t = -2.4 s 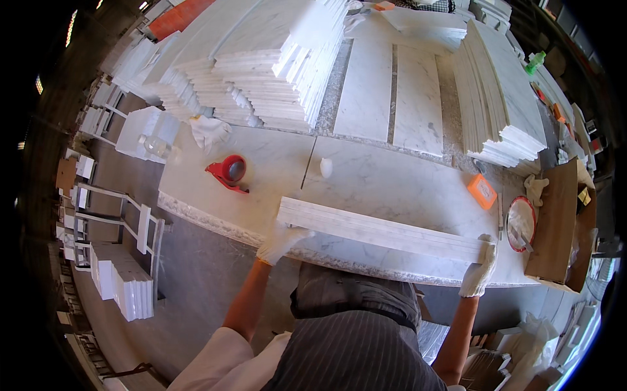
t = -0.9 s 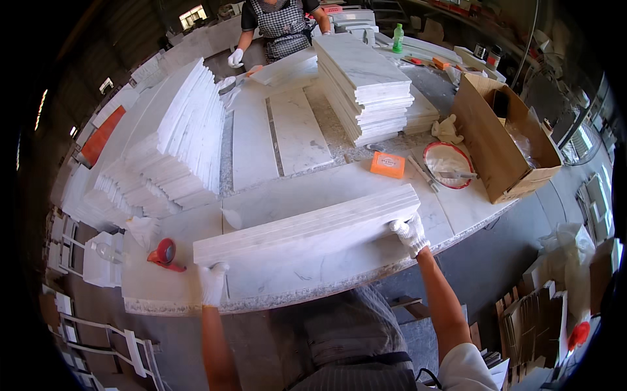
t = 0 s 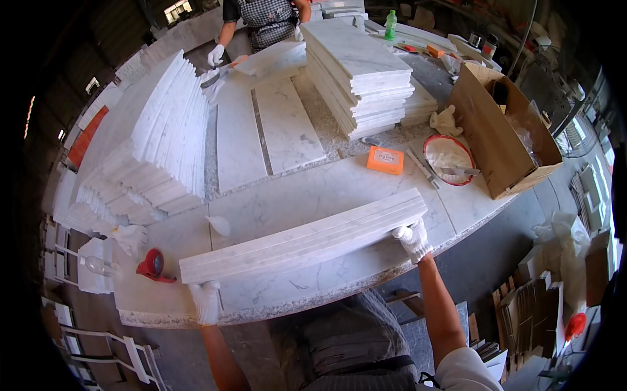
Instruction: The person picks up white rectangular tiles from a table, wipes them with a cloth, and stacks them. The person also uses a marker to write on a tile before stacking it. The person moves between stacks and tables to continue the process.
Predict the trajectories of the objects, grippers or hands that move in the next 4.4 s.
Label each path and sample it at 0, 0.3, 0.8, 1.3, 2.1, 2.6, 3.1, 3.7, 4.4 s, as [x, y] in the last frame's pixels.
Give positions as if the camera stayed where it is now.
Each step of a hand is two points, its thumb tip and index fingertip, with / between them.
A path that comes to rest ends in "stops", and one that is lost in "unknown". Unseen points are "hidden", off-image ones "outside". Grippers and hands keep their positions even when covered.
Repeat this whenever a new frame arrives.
bundle of long white marble tiles: [306, 241] [306, 241] [306, 240] [306, 242] [316, 245] [320, 256] [330, 257] [335, 260] [315, 249]
left hand: [212, 280]/[195, 264] [210, 280]/[196, 264] [214, 283]/[197, 265] [202, 282]/[180, 264] [302, 272]/[276, 240] [300, 278]/[277, 244] [296, 278]/[281, 245] [297, 282]/[283, 248] [313, 268]/[289, 238]
right hand: [388, 232]/[392, 211] [389, 232]/[392, 210] [390, 231]/[392, 211] [385, 233]/[391, 207] [431, 223]/[438, 206] [437, 222]/[439, 210] [442, 224]/[441, 216] [444, 225]/[443, 220] [443, 218]/[442, 212]

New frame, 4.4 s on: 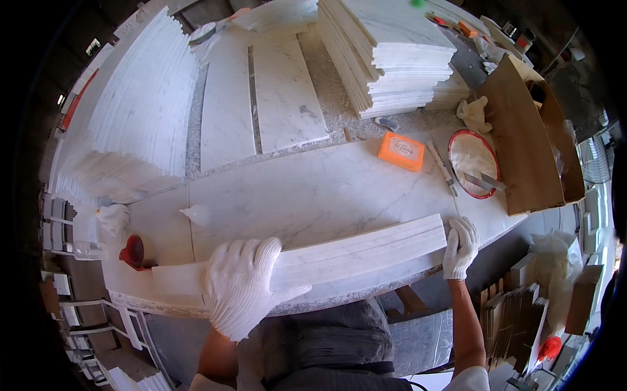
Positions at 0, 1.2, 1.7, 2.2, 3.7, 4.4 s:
bundle of long white marble tiles: [306, 266] [291, 254] [284, 251] [284, 253] [290, 244] [283, 249]
left hand: [302, 285]/[275, 252] [248, 284]/[209, 245] [197, 280]/[165, 252] [172, 266]/[169, 252] [169, 261]/[178, 242] [164, 260]/[174, 248]
right hand: [455, 230]/[455, 223] [456, 216]/[451, 198] [460, 215]/[456, 197] [464, 215]/[459, 201] [464, 211]/[461, 191] [467, 206]/[440, 190]

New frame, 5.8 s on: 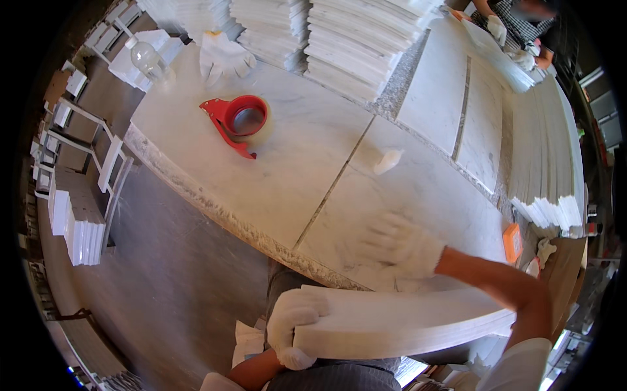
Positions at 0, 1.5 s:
left hand: [292, 358]/[314, 314] [316, 366]/[332, 305]
right hand: [378, 272]/[359, 247] [419, 204]/[426, 171]

